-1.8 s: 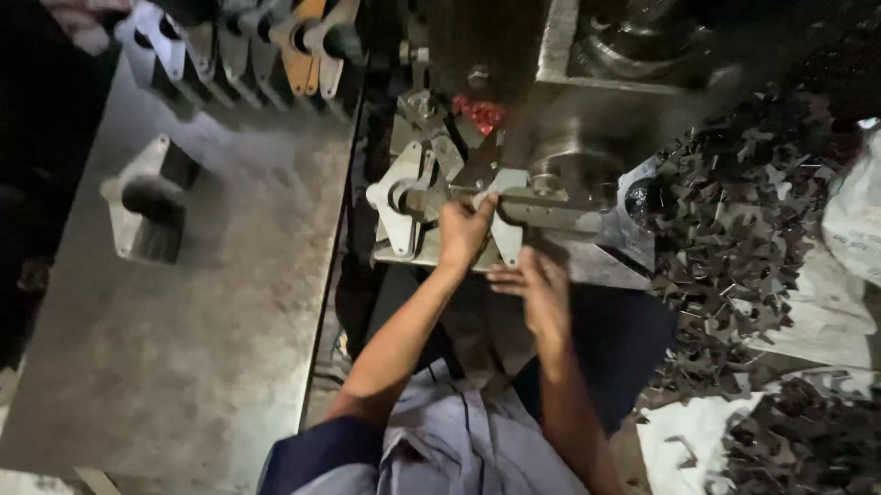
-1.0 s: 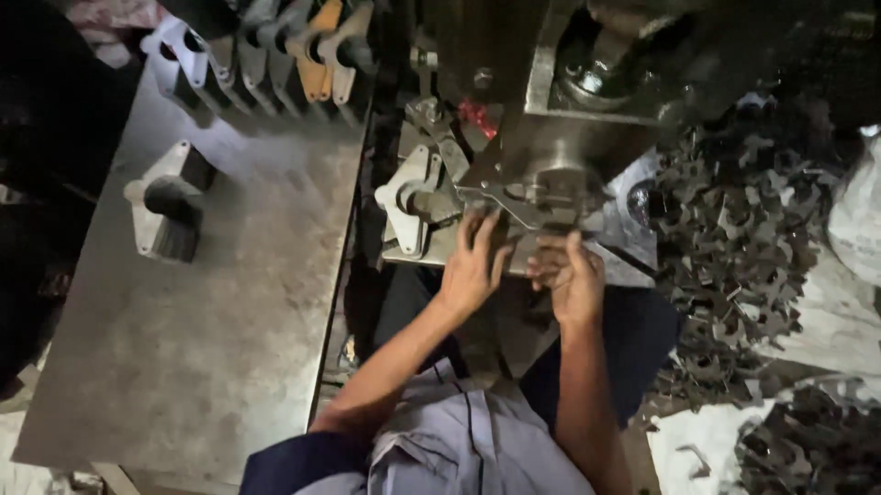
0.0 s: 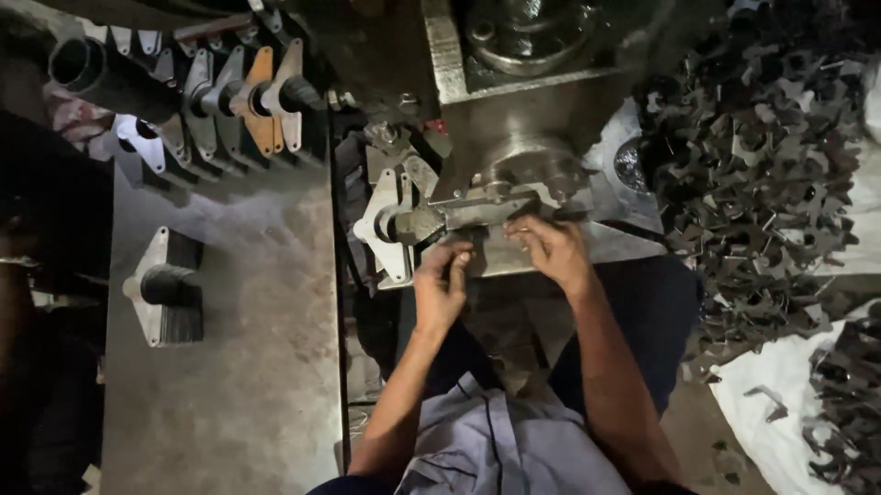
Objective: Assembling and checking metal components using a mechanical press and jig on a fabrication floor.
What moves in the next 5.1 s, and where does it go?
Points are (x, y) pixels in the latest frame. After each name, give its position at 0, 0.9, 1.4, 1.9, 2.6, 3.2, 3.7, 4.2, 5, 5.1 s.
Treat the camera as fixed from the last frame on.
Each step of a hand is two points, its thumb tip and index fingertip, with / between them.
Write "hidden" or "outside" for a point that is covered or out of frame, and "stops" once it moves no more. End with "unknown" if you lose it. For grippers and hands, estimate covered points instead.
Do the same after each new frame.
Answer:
grey notched metal plate: (515, 201) (523, 218) (571, 209) hidden hidden hidden hidden hidden hidden hidden
grey notched metal plate: (374, 226) (373, 229) (440, 239) (481, 219) (478, 219) (479, 210) (492, 225) (528, 198) (605, 220) hidden
grey notched metal plate: hidden hidden (375, 224) (375, 224) (375, 224) (375, 224) (375, 224) (375, 224) (400, 238) (441, 251)
left hand: (462, 255)/(465, 251) (370, 228)/(351, 244) (433, 241)/(418, 245) (474, 209)/(467, 235) (468, 240)/(460, 249) (474, 242)/(458, 216) (480, 219)/(487, 208) (447, 246)/(448, 237) (373, 237)/(371, 247) (423, 244)/(420, 259)
right hand: (523, 229)/(511, 225) (511, 237)/(527, 199) (563, 220)/(572, 212) (709, 208)/(675, 210) (498, 233)/(492, 241) (540, 221)/(501, 250) (539, 243)/(519, 232) (541, 231)/(522, 221) (621, 197)/(615, 196) (699, 172)/(657, 179)

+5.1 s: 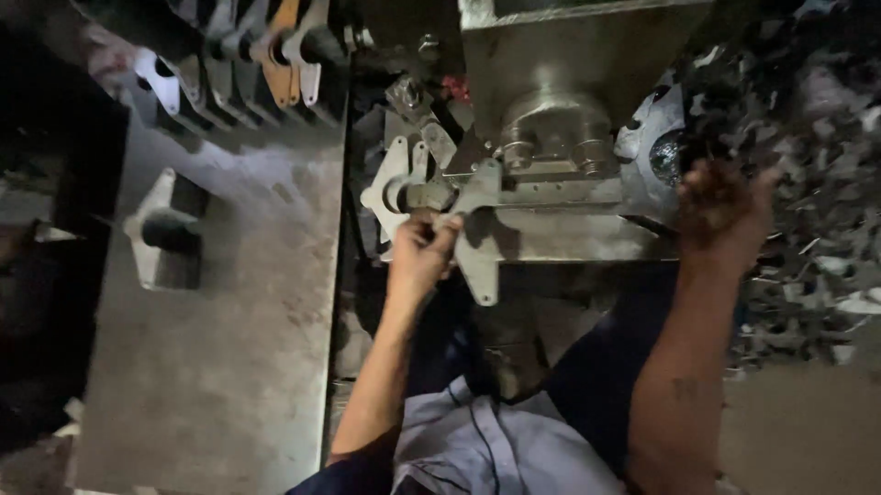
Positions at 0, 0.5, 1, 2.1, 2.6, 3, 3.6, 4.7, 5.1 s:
grey notched metal plate: (471, 227) (503, 197) (500, 187) (556, 184) (560, 183) (565, 181) hidden hidden hidden
grey notched metal plate: (383, 195) (383, 195) (383, 195) (383, 195) (383, 195) (384, 188) (448, 204) (502, 182) (523, 190)
left hand: (454, 217)/(448, 233) (487, 171)/(486, 195) (494, 241)/(491, 240) (504, 228)/(505, 213) (419, 202)/(406, 186) (386, 190)/(360, 207) (444, 206)/(429, 213) (504, 217)/(500, 188) (521, 195)/(525, 183)
right hand: (760, 171)/(711, 174) (524, 212)/(513, 226) (526, 202)/(514, 219) (550, 216)/(539, 208) (553, 214)/(536, 203) (548, 203)/(592, 163) (734, 175)/(705, 163) (579, 185)/(545, 196) (573, 221)/(557, 222)

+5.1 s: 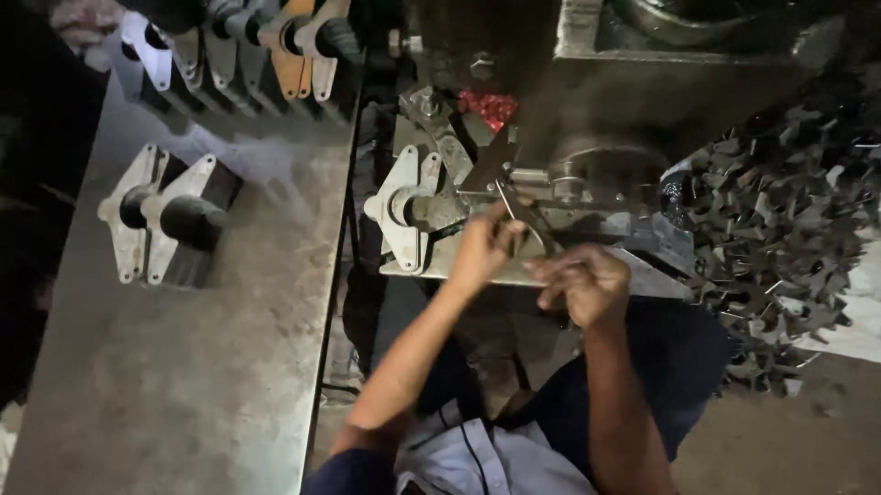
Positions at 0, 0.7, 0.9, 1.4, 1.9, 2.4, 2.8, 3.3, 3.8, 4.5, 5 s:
grey notched metal plate: (524, 220) (558, 220) (583, 226) hidden hidden hidden hidden hidden hidden hidden hidden
grey notched metal plate: (387, 208) (387, 208) (391, 204) (502, 241) (514, 227) (522, 220) (522, 241) (569, 227) (587, 229) hidden hidden
grey notched metal plate: hidden hidden hidden (391, 212) (391, 212) (391, 212) (391, 212) (391, 212) (396, 206) (511, 239) (516, 223)
left hand: (521, 225)/(525, 213) (391, 209)/(364, 219) (377, 210)/(362, 225) (489, 237)/(483, 249) (498, 217)/(492, 240) (520, 263)/(510, 231) (504, 221)/(510, 229) (463, 240)/(458, 223) (386, 205)/(373, 218) (493, 233)/(486, 244) (494, 258)/(492, 267)
right hand: (573, 256)/(557, 256) (559, 240)/(564, 222) (572, 232)/(596, 223) (827, 232)/(757, 210) (532, 245)/(524, 255) (585, 241)/(555, 257) (589, 260)/(566, 255) (576, 255)/(556, 241) (579, 235)/(610, 219) (553, 252)/(522, 264) (532, 234)/(518, 247)

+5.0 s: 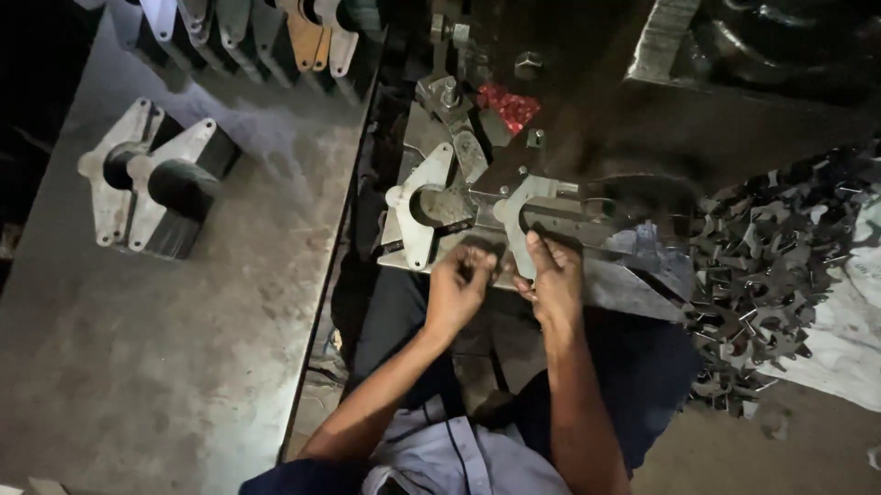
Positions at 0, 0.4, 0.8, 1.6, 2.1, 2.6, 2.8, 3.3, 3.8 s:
grey notched metal plate: (515, 220) (508, 216) (542, 207) (569, 209) (598, 225) hidden hidden hidden hidden
grey notched metal plate: (409, 202) (409, 202) (409, 202) (409, 202) (399, 199) (483, 257) (484, 238) (512, 253) (497, 209)
left hand: (490, 254)/(486, 262) (492, 262)/(487, 258) (519, 214)/(529, 199) (462, 237)/(453, 218) (397, 196)/(375, 207) (474, 249)/(467, 257) (484, 222)/(473, 241) (479, 304)/(469, 293) (449, 216)/(450, 189)
right hand: (530, 232)/(514, 244) (541, 221)/(515, 233) (603, 223)/(565, 212) (572, 244)/(555, 233) (578, 226)/(604, 215) (665, 266)/(611, 257) (507, 268)/(492, 278) (552, 264)/(530, 275) (554, 216)/(519, 228)

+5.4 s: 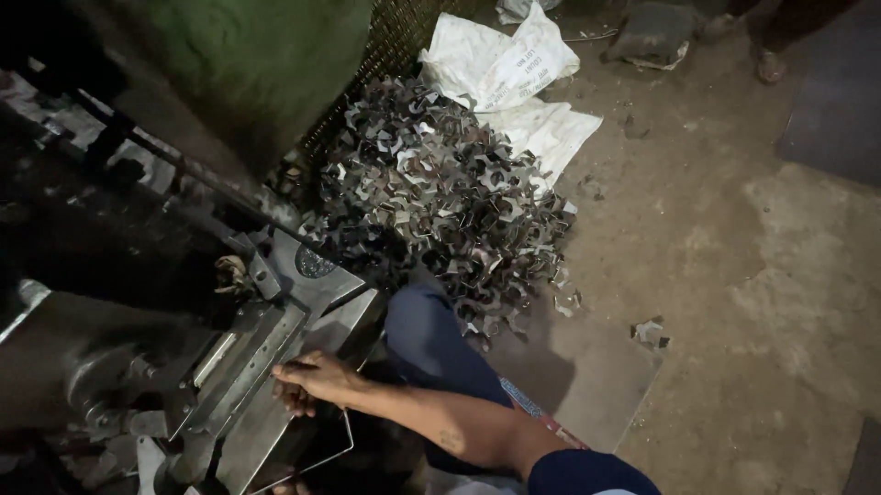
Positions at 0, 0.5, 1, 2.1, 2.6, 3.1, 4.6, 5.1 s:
grey notched metal plate: (330, 451) (280, 442) (268, 443) (268, 476) (281, 453) (273, 469) (237, 346) (218, 375)
right hand: (275, 368)/(279, 395) (273, 376)/(275, 399) (290, 390)/(278, 407) (295, 480)/(285, 480) (304, 461)/(294, 464) (316, 465)/(293, 461) (261, 365)/(250, 352) (254, 373)/(231, 365)

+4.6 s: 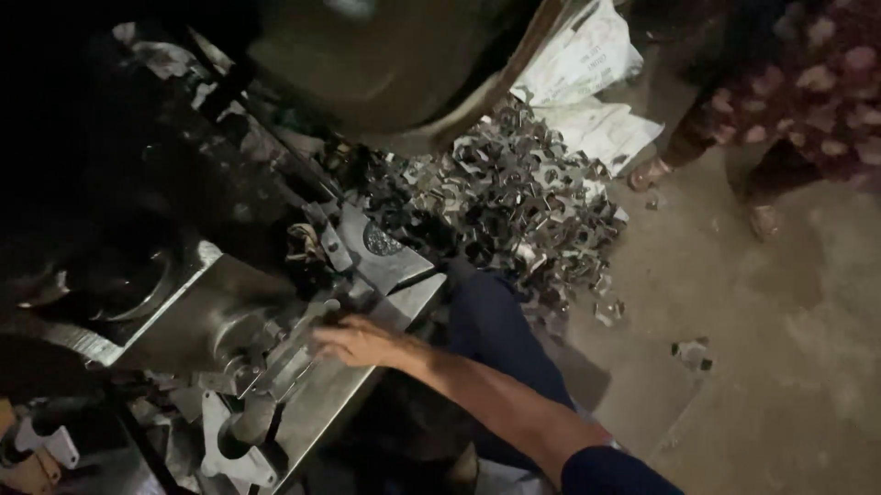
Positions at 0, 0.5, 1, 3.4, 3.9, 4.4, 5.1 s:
grey notched metal plate: (303, 337) (286, 362) hidden hidden hidden hidden hidden
grey notched metal plate: (220, 447) (220, 447) hidden hidden (249, 401) (270, 408) (248, 387)
right hand: (322, 359)/(313, 344) (317, 365)/(298, 355) (375, 365)/(365, 359) unknown

